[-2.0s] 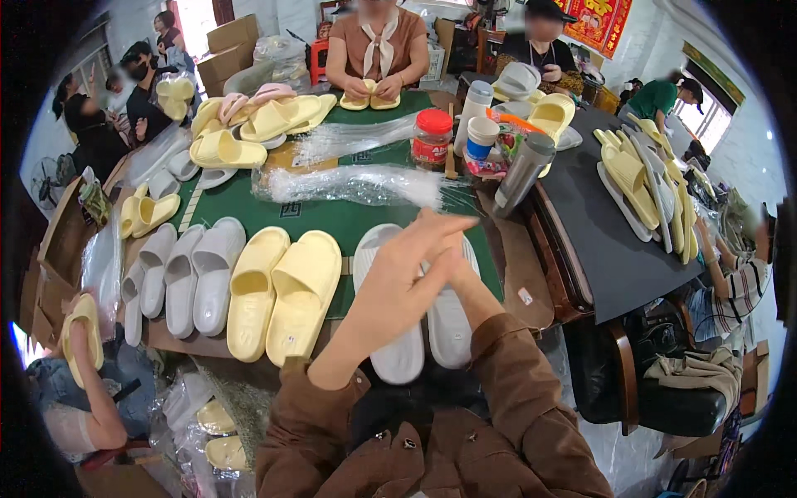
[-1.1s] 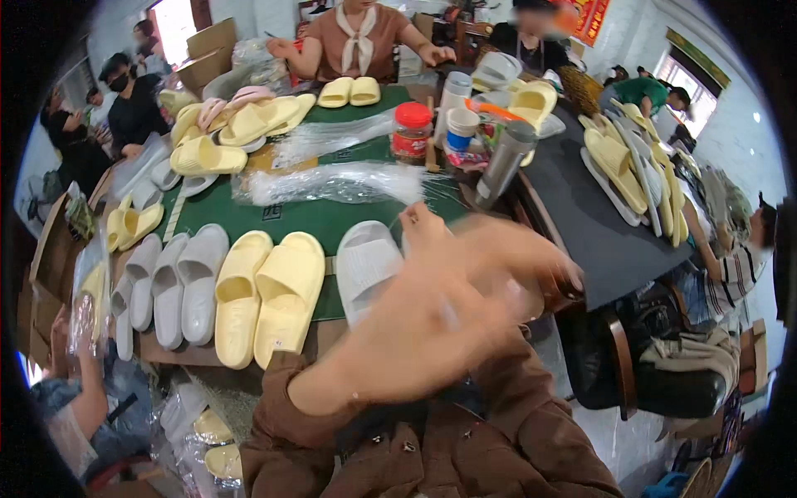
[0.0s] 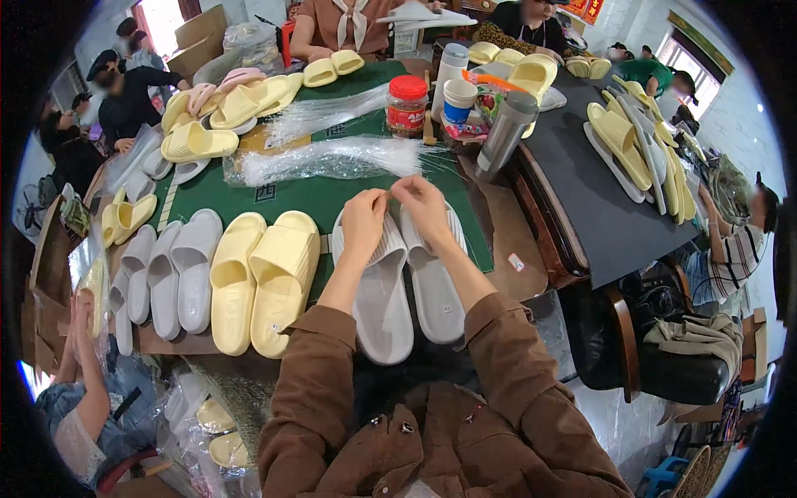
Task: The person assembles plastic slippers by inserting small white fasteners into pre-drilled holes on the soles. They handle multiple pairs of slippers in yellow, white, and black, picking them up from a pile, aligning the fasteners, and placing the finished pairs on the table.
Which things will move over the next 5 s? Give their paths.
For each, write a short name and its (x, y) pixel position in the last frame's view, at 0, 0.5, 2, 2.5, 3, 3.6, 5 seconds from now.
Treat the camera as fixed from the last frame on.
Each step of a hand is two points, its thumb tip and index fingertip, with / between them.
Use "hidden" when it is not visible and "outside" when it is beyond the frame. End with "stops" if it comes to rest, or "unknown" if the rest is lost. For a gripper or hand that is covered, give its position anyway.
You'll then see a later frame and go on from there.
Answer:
gray slipper (left foot): (377, 289) (377, 289) (375, 287) (379, 286) (377, 287) (379, 285) (370, 270)
yellow slipper (right foot): (532, 80) (532, 80) (532, 80) (532, 80) (532, 80) (529, 80) (588, 203)
left hand: (381, 196)/(384, 195) (383, 196)/(384, 197) (370, 198)/(371, 199) (372, 197)/(376, 198) (372, 201)/(376, 202) (375, 205)/(378, 205) (427, 286)/(421, 255)
right hand: (394, 189)/(394, 190) (390, 194)/(391, 193) (398, 196)/(399, 180) (418, 186)/(417, 186) (547, 163)/(542, 160) (520, 126)/(532, 128) (599, 238)/(609, 235)

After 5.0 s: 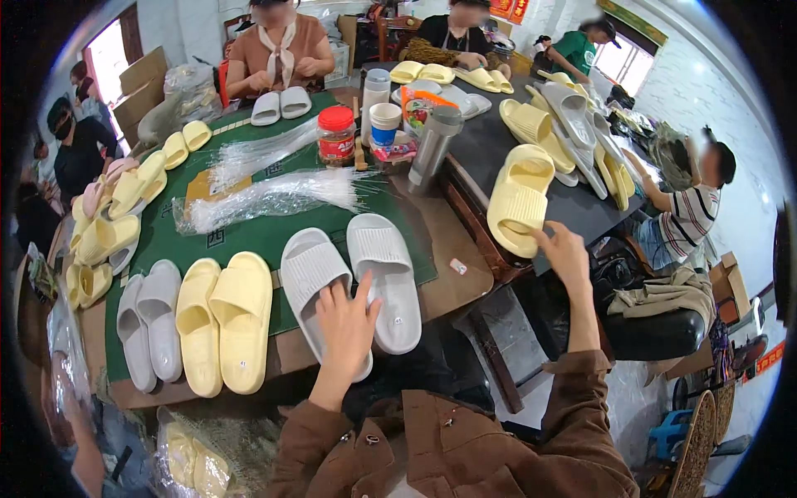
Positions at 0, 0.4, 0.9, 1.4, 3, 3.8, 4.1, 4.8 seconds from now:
gray slipper (left foot): (321, 296) (326, 295) (257, 319) (196, 308) stops
gray slipper (right foot): (385, 281) (389, 282) (318, 305) (244, 296) stops
yellow slipper (right foot): (521, 199) (524, 199) (532, 205) (408, 279) (368, 240) (369, 241) (375, 262) (382, 270)
yellow slipper (left foot): (511, 218) (520, 215) (531, 218) (404, 298) (393, 337) (330, 275) (326, 283) (331, 286)
left hand: (378, 304)/(368, 276) (385, 290)/(367, 276) (301, 314)/(296, 302) (223, 301)/(221, 287) (331, 250)/(343, 227) (333, 289)/(311, 253) (310, 299)/(314, 254) (398, 320)/(390, 287)
right hand: (538, 229)/(549, 225) (538, 202)/(549, 181) (536, 196)/(550, 203) (438, 258)/(437, 268) (416, 285)/(412, 307) (385, 221)/(384, 202) (392, 247)/(399, 239) (422, 271)/(397, 269)

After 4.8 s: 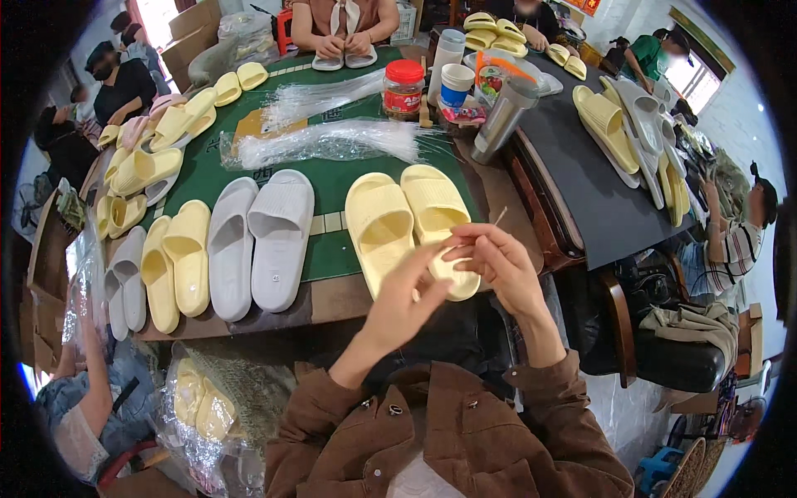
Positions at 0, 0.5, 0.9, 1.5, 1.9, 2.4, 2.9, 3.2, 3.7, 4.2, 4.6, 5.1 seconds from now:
yellow slipper (right foot): (440, 224) (440, 224) (440, 224) (440, 224) (441, 229) (440, 238) (439, 243) (439, 242) (440, 248) stops
yellow slipper (left foot): (381, 234) (381, 234) (381, 234) (381, 234) (384, 241) (384, 245) (382, 247) (381, 248) (384, 246) (382, 249) (380, 249) (387, 258)
thin white plastic fastener: (493, 227) (499, 273) (505, 241) (453, 309) hidden hidden hidden hidden (413, 170) (380, 179) (386, 180) (389, 166)
left hand: (447, 284)/(444, 248) (421, 305)/(428, 296) (407, 289)/(408, 272) (412, 269)/(405, 255) (429, 254)/(396, 215) (429, 245)/(403, 222) (431, 250)/(402, 223) (422, 239)/(403, 224) (429, 237)/(410, 235) (424, 237)/(406, 237) (422, 240)/(402, 223) (383, 163)/(387, 162)
right hand: (481, 237)/(455, 231) (565, 231)/(552, 195) (507, 244)/(504, 243) (471, 251)/(464, 250) (420, 236)/(425, 223) (421, 201)/(418, 224) (418, 211)/(418, 228) (417, 228)/(419, 229) (411, 169)/(418, 170) (379, 175)/(380, 178) (390, 173)/(388, 178) (399, 168)/(391, 176)

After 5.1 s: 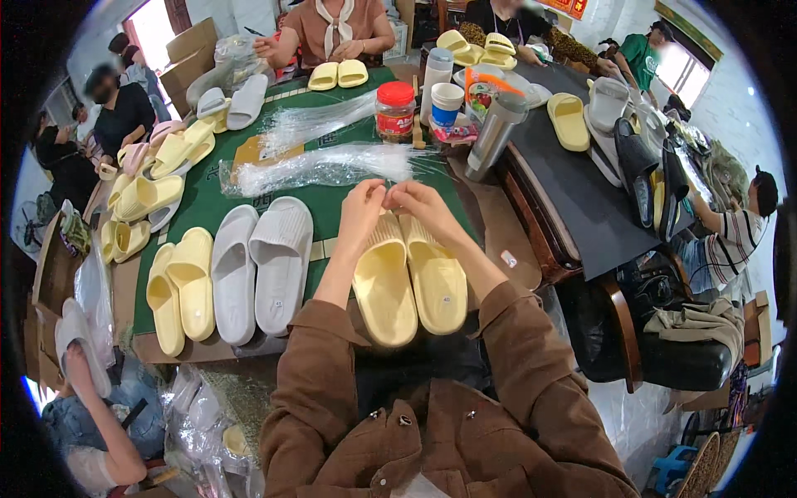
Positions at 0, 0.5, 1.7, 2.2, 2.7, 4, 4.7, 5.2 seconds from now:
thin white plastic fastener: (386, 189) (394, 191) (395, 191) (395, 190) (395, 192) (399, 194) (394, 196) (398, 202)
left hand: (380, 187)/(384, 185) (388, 187)/(392, 189) (390, 193)/(393, 195) (390, 193)/(393, 196) (390, 192)/(390, 194) (393, 196)/(395, 202) (384, 198)/(387, 203) (368, 191)/(368, 189)
right hand: (395, 192)/(388, 199) (400, 194)/(392, 201) (402, 195)/(400, 190) (403, 195)/(400, 187) (404, 196)/(402, 191) (402, 196)/(404, 193) (398, 198)/(397, 189) (459, 197)/(455, 188)

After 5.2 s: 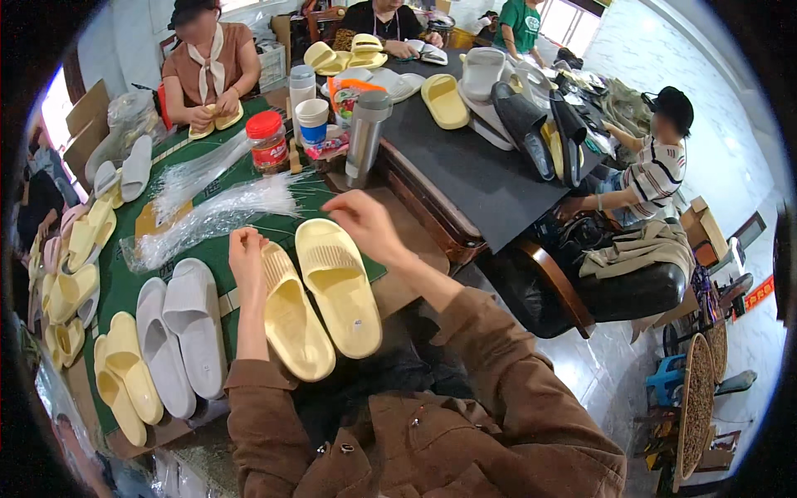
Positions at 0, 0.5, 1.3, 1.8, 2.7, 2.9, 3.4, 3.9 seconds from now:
yellow slipper (right foot): (337, 286) (337, 286) (337, 286) (337, 288) (282, 301) (231, 323) (209, 330) (207, 328)
yellow slipper (left foot): (291, 314) (282, 296) (279, 302) (280, 302) (231, 323) (188, 346) (169, 347) (171, 354)
black slipper (left foot): (522, 127) (522, 119) (461, 194) (478, 185) (492, 180) (473, 212) (290, 308) (276, 323)
black slipper (right foot): (568, 137) (568, 137) (503, 171) (503, 169) (509, 162) (499, 188) (330, 279) (317, 296)
left hand: (254, 233)/(255, 230) (323, 321)/(310, 286) (323, 327)/(310, 292) (331, 324)/(314, 290) (261, 313)/(249, 297) (216, 328)/(204, 311) (193, 338)/(183, 320) (250, 309)/(238, 287)
right hand: (338, 213)/(332, 206) (521, 130)/(526, 118) (463, 196)/(459, 191) (519, 171)/(525, 155) (510, 168)/(513, 157) (496, 193)/(509, 191) (305, 282)/(327, 275) (314, 218)/(309, 223)

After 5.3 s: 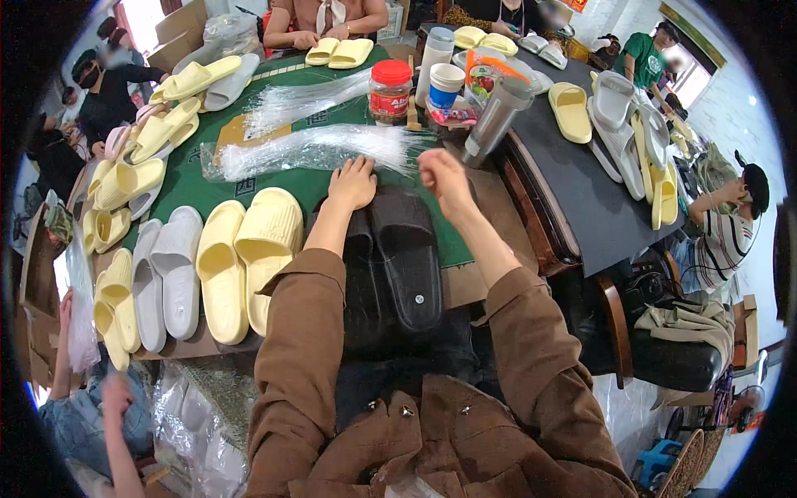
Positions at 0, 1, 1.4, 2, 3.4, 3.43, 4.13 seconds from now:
thin white plastic fastener: (413, 154) (438, 165) (473, 170) (553, 177) (401, 273) (401, 274) (407, 342)
left hand: (372, 176)/(369, 158) (386, 177)/(387, 172) (375, 165)/(372, 163) (378, 169)/(374, 145) (347, 241)/(358, 246) (345, 247)/(356, 253) (350, 279)/(348, 271)
right hand: (424, 158)/(424, 160) (451, 171)/(447, 174) (445, 167)/(432, 168) (534, 166)/(524, 156) (446, 259)/(430, 257) (445, 260)/(428, 259) (418, 281)/(408, 244)

